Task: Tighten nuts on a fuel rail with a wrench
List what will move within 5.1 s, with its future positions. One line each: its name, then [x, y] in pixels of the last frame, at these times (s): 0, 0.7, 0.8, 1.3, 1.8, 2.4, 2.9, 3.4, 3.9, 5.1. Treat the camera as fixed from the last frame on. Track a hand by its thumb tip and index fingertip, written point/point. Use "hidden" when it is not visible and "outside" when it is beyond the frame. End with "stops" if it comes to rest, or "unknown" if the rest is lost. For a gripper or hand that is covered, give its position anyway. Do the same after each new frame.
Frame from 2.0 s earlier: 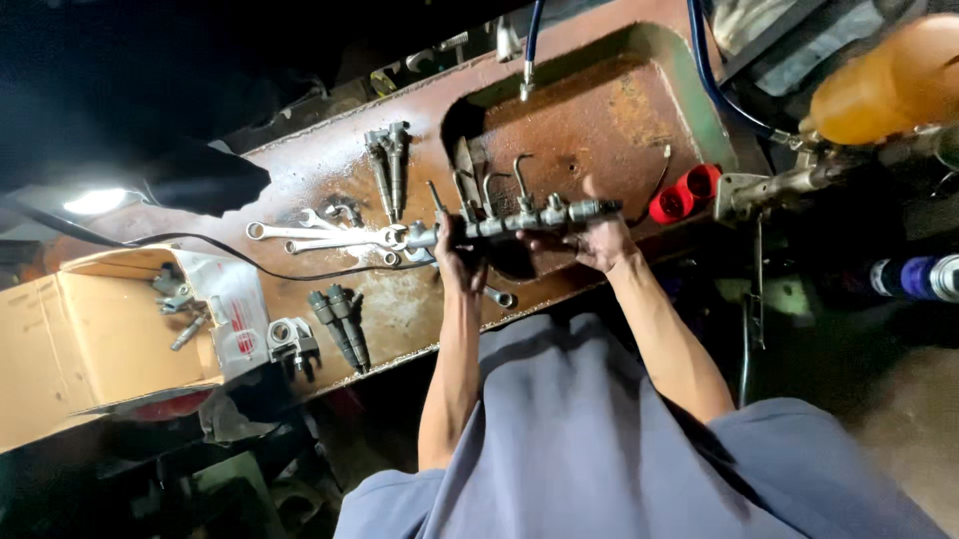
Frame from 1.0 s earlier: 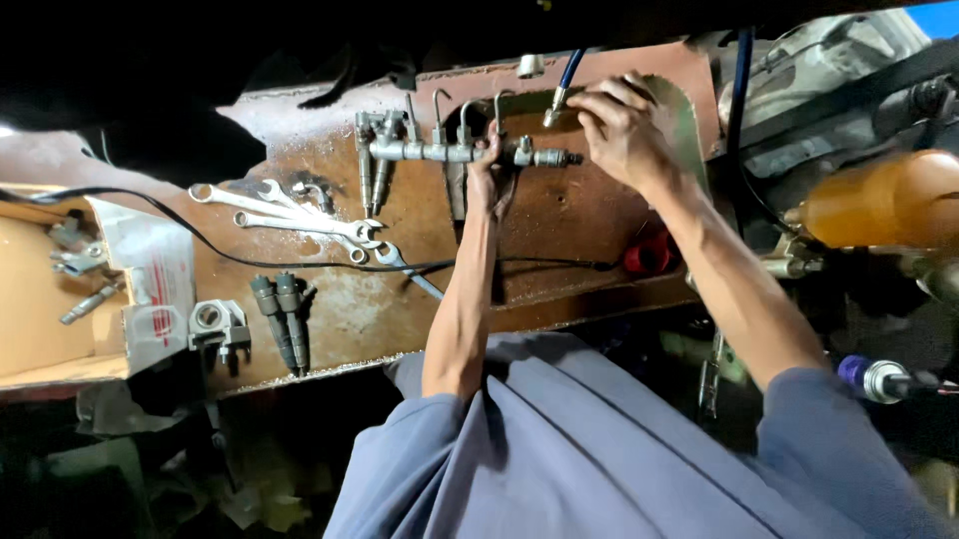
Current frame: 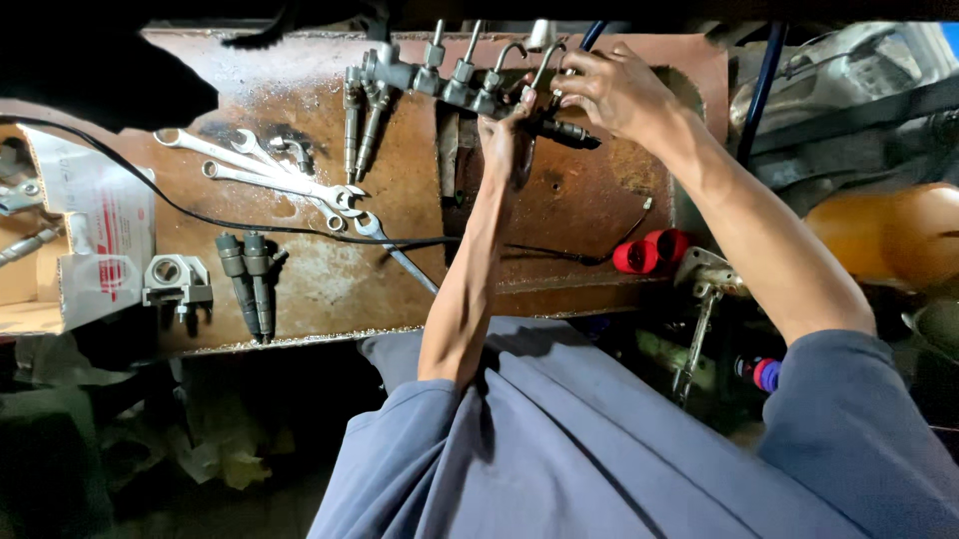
blue hose with metal nut fitting: [589, 40] [590, 37] [591, 39] [584, 42] [575, 48] [555, 89] hidden hidden hidden [564, 44]
right hand: [575, 99]/[554, 83] [567, 100]/[556, 70] [584, 87]/[547, 75] [578, 95]/[542, 87] [548, 116]/[538, 101] [558, 109]/[546, 90] [551, 106]/[541, 102] [544, 97]/[546, 88] [542, 114]/[532, 101] [539, 107]/[537, 101]

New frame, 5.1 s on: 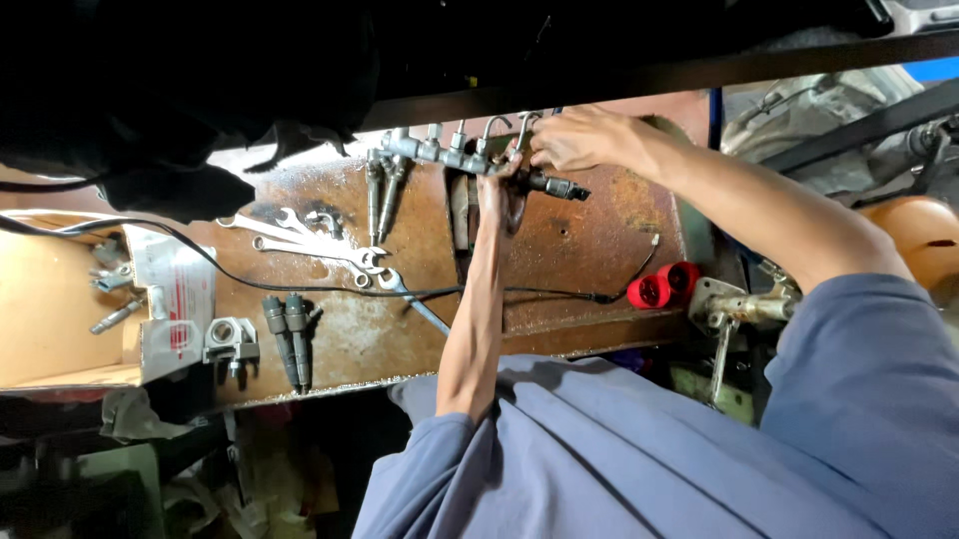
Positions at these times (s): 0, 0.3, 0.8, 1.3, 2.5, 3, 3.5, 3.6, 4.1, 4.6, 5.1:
large silver combination wrench: [430, 316] [430, 316] [430, 316] [430, 316] [430, 316] [430, 316] [431, 308] [448, 311] [610, 244] [592, 216] [589, 217]
blue hose with metal nut fitting: [556, 112] [555, 119] [545, 154] [538, 160] [555, 123] [553, 146] stops
left hand: [526, 144]/[502, 143] [525, 152]/[505, 147] [524, 155]/[521, 139] [526, 149]/[507, 152] [527, 165]/[523, 145] [534, 157]/[525, 155] [539, 157]/[522, 152] [541, 161]/[519, 156] [535, 181]/[513, 172] stops
right hand: [540, 167]/[538, 162] [545, 160]/[531, 150] [541, 173]/[527, 144] [548, 164]/[532, 157] [554, 180]/[537, 155] [525, 251]/[531, 233] [573, 329]/[585, 328] [575, 340]/[589, 342] [601, 248]/[603, 229] [583, 217]/[579, 211] [567, 183]/[573, 186]

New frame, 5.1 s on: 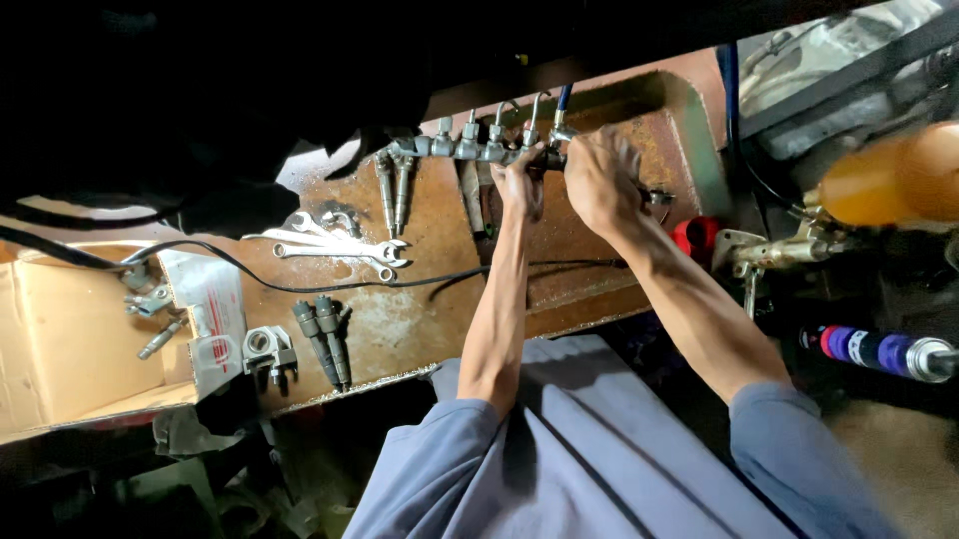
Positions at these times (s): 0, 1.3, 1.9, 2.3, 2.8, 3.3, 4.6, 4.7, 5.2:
large silver combination wrench: [611, 166] [614, 164] [604, 116] [629, 161] [621, 142] [612, 144] [609, 158] [609, 158] [612, 148]
left hand: [546, 140]/[514, 136] [552, 137]/[520, 132] [544, 146]/[522, 140] [548, 136]/[511, 133] [550, 135]/[516, 133] [550, 132]/[518, 132] [495, 111]/[514, 133] [494, 114]/[513, 134] [505, 100]/[528, 126]
right hand: [580, 137]/[585, 140] [574, 147]/[588, 169] [551, 120]/[565, 150] [631, 186]/[637, 173] [643, 152]/[622, 147] [619, 150]/[599, 146] [603, 186]/[618, 164] [597, 197]/[610, 169] [599, 175]/[609, 174]

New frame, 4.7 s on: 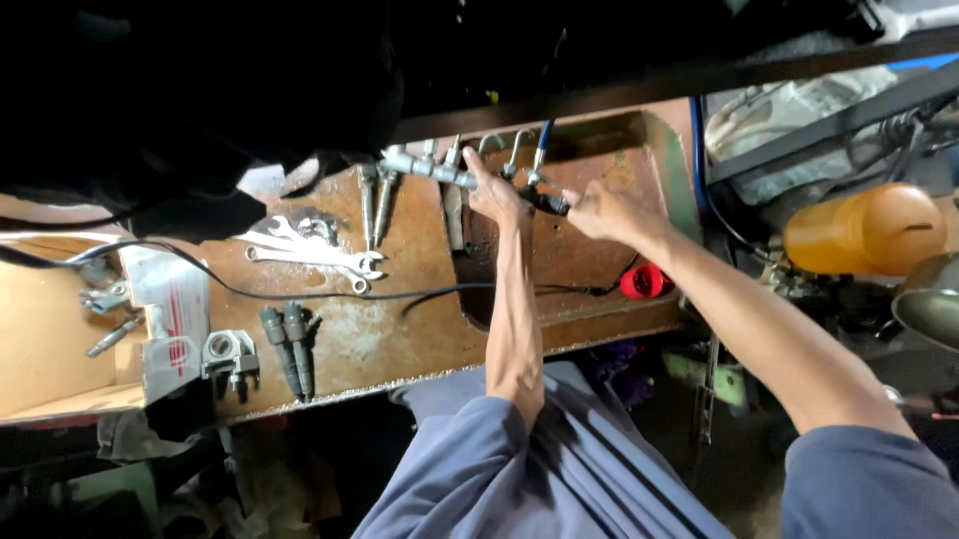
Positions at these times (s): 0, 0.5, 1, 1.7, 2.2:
large silver combination wrench: [581, 201] [583, 195] [577, 196] [586, 297] [391, 344]
left hand: [471, 148]/[490, 168] [483, 137]/[505, 162] [481, 136]/[498, 164] [483, 153]/[492, 177] [475, 220]/[469, 220]
right hand: [569, 235]/[583, 209] [571, 217]/[582, 215] [578, 207]/[593, 211] [576, 312]/[580, 312] [437, 353]/[438, 341]

